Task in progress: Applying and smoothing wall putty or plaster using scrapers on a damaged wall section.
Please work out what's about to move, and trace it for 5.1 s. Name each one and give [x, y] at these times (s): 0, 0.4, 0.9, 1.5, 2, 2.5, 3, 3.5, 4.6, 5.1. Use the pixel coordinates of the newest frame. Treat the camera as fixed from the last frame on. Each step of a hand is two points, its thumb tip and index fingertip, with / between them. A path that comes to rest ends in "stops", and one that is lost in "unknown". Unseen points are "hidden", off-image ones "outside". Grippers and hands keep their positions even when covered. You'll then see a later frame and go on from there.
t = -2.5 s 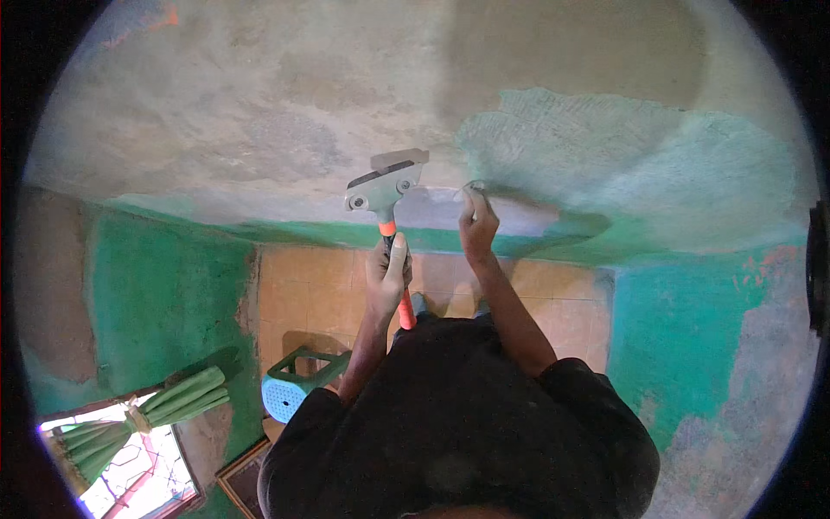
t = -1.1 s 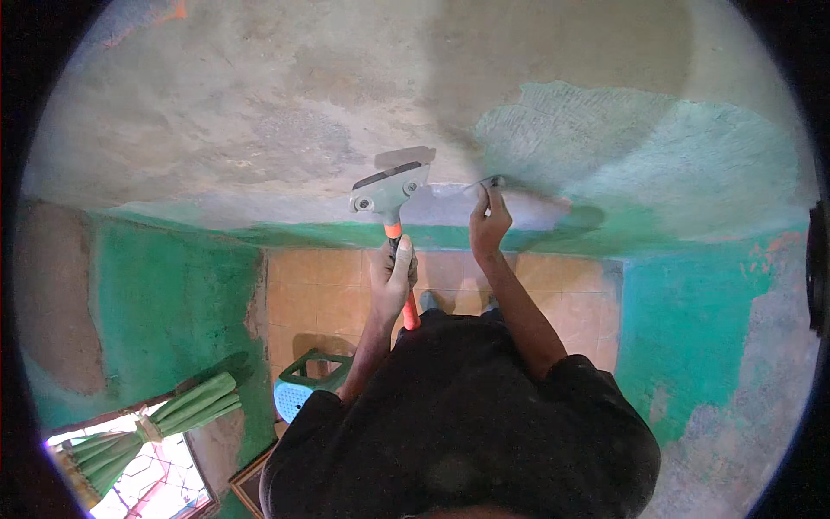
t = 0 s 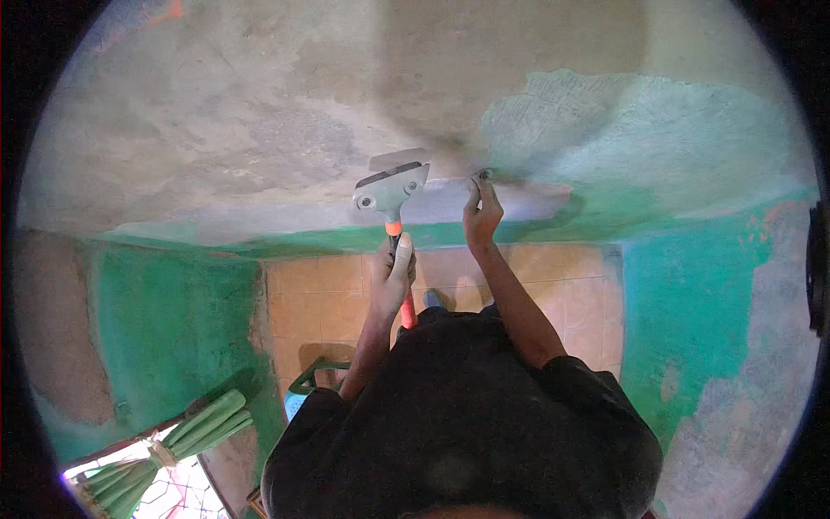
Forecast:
grey scraper with orange handle: [393, 224] [404, 230] [442, 228] [447, 222] [448, 219] [447, 222] [445, 222] [449, 222] [459, 223] [469, 222]
curled piece of grey sandpaper: [480, 178] [485, 174] [514, 166] [551, 160] [555, 161] [551, 160] [555, 159] [554, 162] stops
left hand: [405, 239]/[407, 257] [406, 241]/[411, 258] [442, 237]/[444, 249] [446, 230]/[443, 239] [449, 226]/[443, 236] [448, 230]/[442, 241] [446, 229]/[441, 239] [450, 229]/[445, 242] [460, 231]/[454, 237] [470, 230]/[463, 239]
right hand: [479, 185]/[476, 178] [478, 182]/[477, 175] [510, 174]/[509, 169] [551, 162]/[548, 160] [552, 165]/[549, 163] [550, 163]/[549, 162] [552, 164]/[550, 163] [550, 169]/[551, 167] [545, 165]/[543, 162] [546, 168]/[544, 167]

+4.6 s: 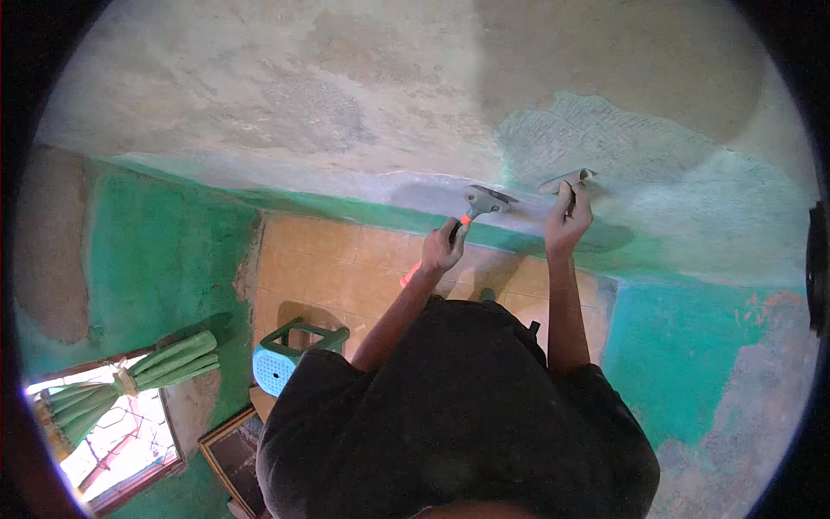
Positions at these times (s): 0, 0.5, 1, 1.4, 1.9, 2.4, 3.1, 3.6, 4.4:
grey scraper with orange handle: [467, 218] [477, 219] [482, 220] [464, 222] [482, 223] [487, 222] [495, 219] [500, 232] [496, 234]
curled piece of grey sandpaper: [569, 180] [570, 183] [564, 179] [559, 195] [583, 202] [599, 201] [608, 198] [622, 202] [623, 201]
left hand: [466, 226]/[458, 230] [476, 227]/[467, 234] [482, 227]/[472, 233] [464, 231]/[456, 236] [480, 231]/[471, 233] [484, 230]/[475, 236] [494, 227]/[485, 231] [499, 239]/[490, 242] [496, 240]/[488, 247]
right hand: [566, 184]/[565, 181] [567, 188]/[565, 185] [559, 188]/[559, 183] [552, 200]/[552, 195] [577, 206]/[579, 201] [594, 204]/[595, 201] [603, 204]/[604, 200] [620, 205]/[618, 202] [621, 205]/[620, 201]

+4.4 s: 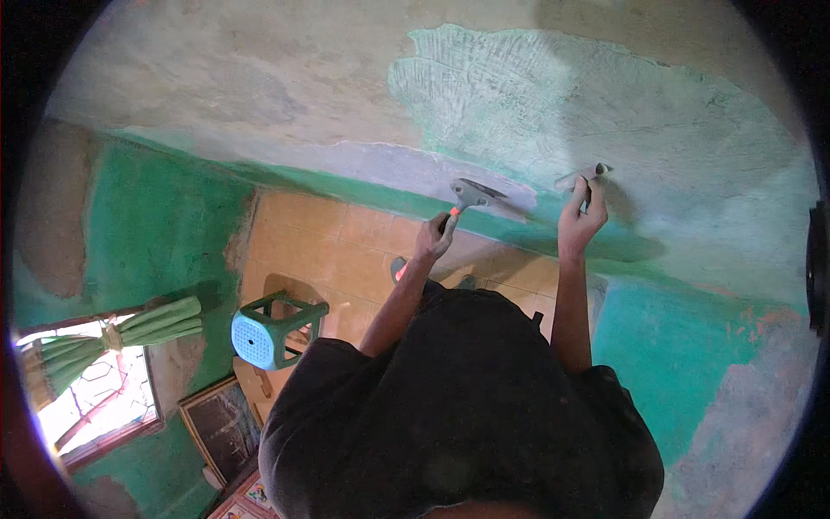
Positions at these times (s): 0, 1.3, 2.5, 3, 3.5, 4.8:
grey scraper with orange handle: [456, 210] [466, 206] [461, 211] [468, 199] [460, 199] [500, 217]
curled piece of grey sandpaper: [585, 175] [614, 170] [611, 169] [615, 171] [613, 170] [608, 171]
left hand: [454, 216]/[448, 224] [465, 212]/[464, 225] [462, 215]/[462, 226] [465, 206]/[464, 219] [457, 204]/[457, 216] [500, 225]/[491, 230]
right hand: [581, 179]/[581, 175] [607, 172]/[606, 168] stops

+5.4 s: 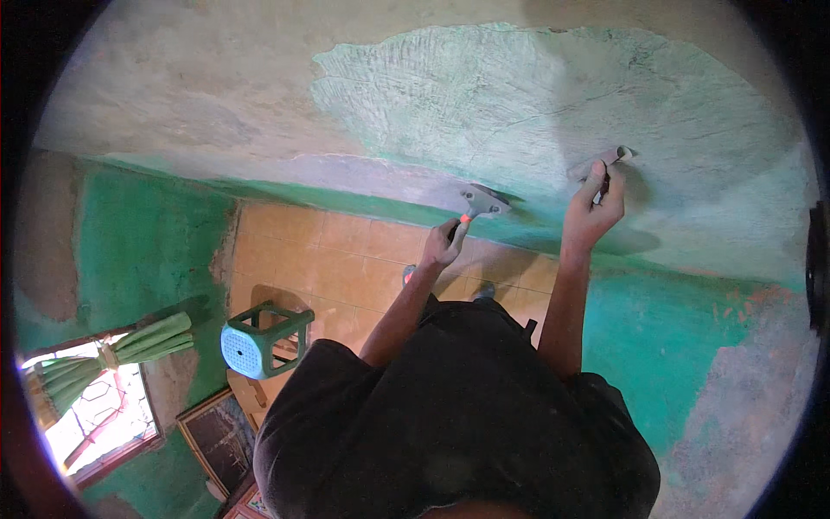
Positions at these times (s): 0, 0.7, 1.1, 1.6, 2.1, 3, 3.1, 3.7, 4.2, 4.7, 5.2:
grey scraper with orange handle: [467, 218] [468, 217] [465, 214] [456, 216] [441, 215] [417, 209] [413, 212] [406, 212] [411, 207] stops
left hand: [464, 224]/[457, 234] [466, 224]/[458, 230] [464, 222]/[454, 231] [457, 223]/[449, 230] [441, 223]/[436, 231] [418, 213]/[419, 226] [415, 216]/[415, 229] [405, 216]/[403, 229] [409, 215]/[405, 226] stops
right hand: [598, 165]/[597, 164] [597, 163]/[597, 162] [599, 163]/[598, 161] [598, 162]/[597, 163] [601, 162]/[599, 159] [614, 165]/[617, 163] [610, 162]/[613, 159] [616, 165]/[619, 162] stops

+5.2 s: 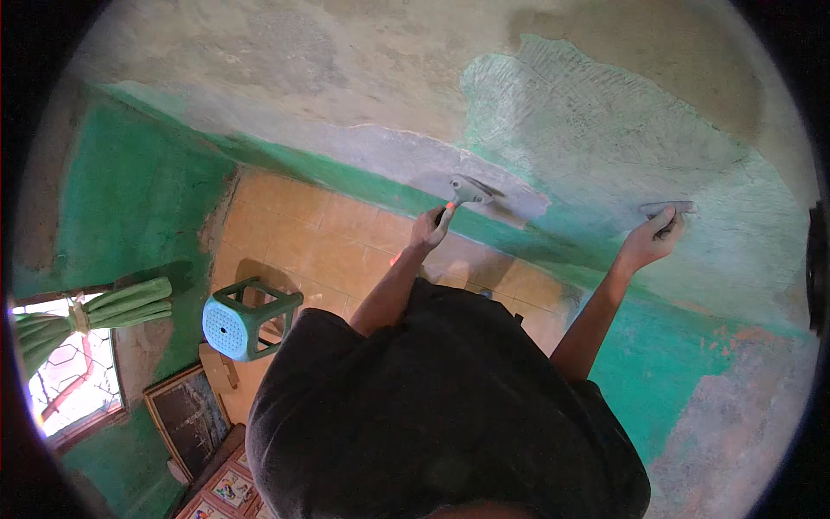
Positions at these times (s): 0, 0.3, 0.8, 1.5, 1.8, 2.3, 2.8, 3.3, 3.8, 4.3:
grey scraper with orange handle: [453, 204] [450, 207] [450, 197] [441, 191] [444, 190] [436, 182] [423, 183] stops
curled piece of grey sandpaper: [667, 208] [666, 205] [666, 209] [638, 183] [634, 187] [633, 185] stops
left hand: [450, 210]/[442, 219] [448, 213]/[439, 223] [447, 203]/[437, 214] [438, 195]/[429, 209] [440, 194]/[433, 206] [433, 188]/[422, 198] [425, 189]/[414, 200] [427, 191]/[415, 201] [420, 183]/[410, 197] [420, 188]/[410, 200]
right hand: [670, 208]/[667, 205] [671, 206]/[665, 203] [668, 208]/[665, 204] [637, 182]/[634, 180] [633, 185]/[632, 185] [634, 184]/[633, 184] stops

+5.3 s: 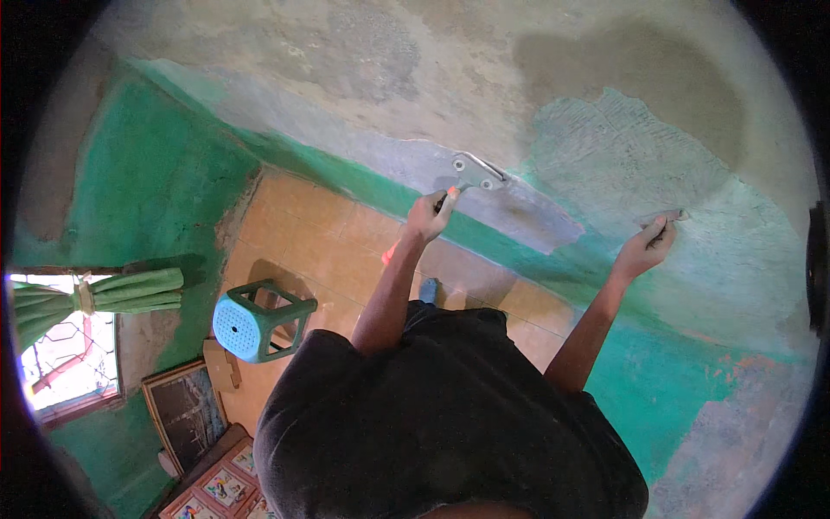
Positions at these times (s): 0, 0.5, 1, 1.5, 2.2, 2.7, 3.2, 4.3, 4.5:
grey scraper with orange handle: [455, 189] [452, 192] [455, 190] [459, 192] [449, 191] [443, 188] [430, 184] [417, 185] [415, 184]
left hand: [455, 194]/[442, 212] [453, 196]/[440, 211] [455, 194]/[442, 210] [459, 195]/[445, 211] [450, 196]/[442, 212] [440, 189]/[436, 209] [428, 186]/[423, 203] [414, 186]/[409, 205] [413, 183]/[408, 201]
right hand: [661, 219]/[660, 215] [661, 218]/[659, 213] [659, 217]/[659, 213] [661, 219]/[661, 214] [656, 224]/[655, 222] [661, 228]/[660, 227] [663, 231]/[663, 232] stops

